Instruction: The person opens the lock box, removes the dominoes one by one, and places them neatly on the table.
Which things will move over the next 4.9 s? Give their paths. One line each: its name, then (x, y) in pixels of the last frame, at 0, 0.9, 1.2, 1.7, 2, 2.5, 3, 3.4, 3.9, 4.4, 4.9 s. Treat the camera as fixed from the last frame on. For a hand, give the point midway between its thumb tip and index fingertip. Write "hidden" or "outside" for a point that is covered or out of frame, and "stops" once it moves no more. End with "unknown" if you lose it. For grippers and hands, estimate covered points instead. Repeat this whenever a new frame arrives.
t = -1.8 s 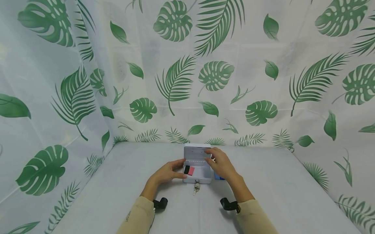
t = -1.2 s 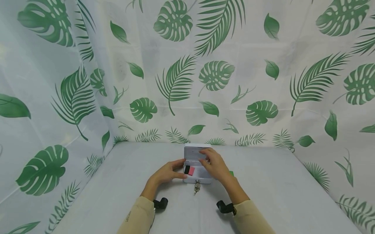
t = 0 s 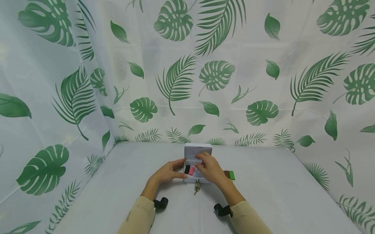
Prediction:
right hand: (201, 161) (199, 166) (199, 166) (199, 168) (199, 168) (198, 168) stops

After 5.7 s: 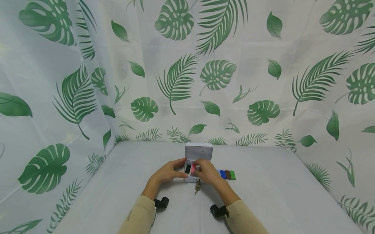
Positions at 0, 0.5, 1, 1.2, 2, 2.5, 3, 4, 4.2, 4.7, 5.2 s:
pink domino: (193, 169) (196, 165) (199, 164) (200, 163) (204, 162) (207, 162) (212, 161) (219, 160) (221, 160) (223, 161) (226, 164)
right hand: (200, 168) (202, 164) (205, 163) (206, 161) (209, 159) (212, 161) (217, 159) (224, 159) (225, 159) (227, 160) (230, 164)

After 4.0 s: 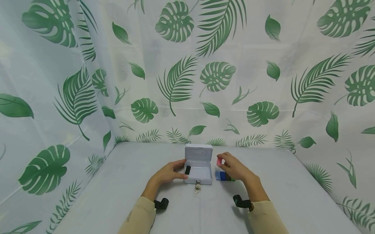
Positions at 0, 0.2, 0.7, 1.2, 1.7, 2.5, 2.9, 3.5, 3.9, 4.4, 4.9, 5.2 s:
pink domino: (219, 161) (220, 161) (222, 162) (226, 165) (230, 168) (236, 171) (237, 173) (237, 175) stops
right hand: (224, 160) (225, 160) (226, 161) (230, 165) (234, 168) (241, 171) (243, 172) (242, 174) stops

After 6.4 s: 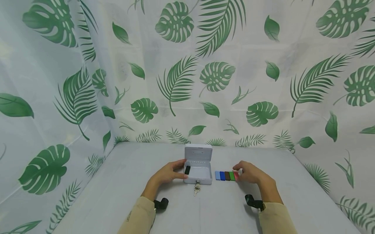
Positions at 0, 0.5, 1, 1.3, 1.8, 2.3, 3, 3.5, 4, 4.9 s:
right hand: (241, 174) (235, 162) (230, 158) (227, 155) (220, 155) (216, 154) (209, 156) (203, 158) (199, 162) (197, 165)

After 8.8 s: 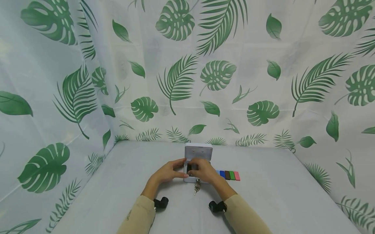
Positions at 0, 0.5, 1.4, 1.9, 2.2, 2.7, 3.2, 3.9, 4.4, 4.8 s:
black domino: (189, 167) (191, 164) (199, 164) (203, 162) (204, 162) (208, 161) (215, 160) (225, 160) (232, 160) (235, 163)
right hand: (194, 168) (196, 165) (204, 164) (208, 163) (209, 162) (213, 162) (220, 160) (231, 160) (238, 160) (240, 163)

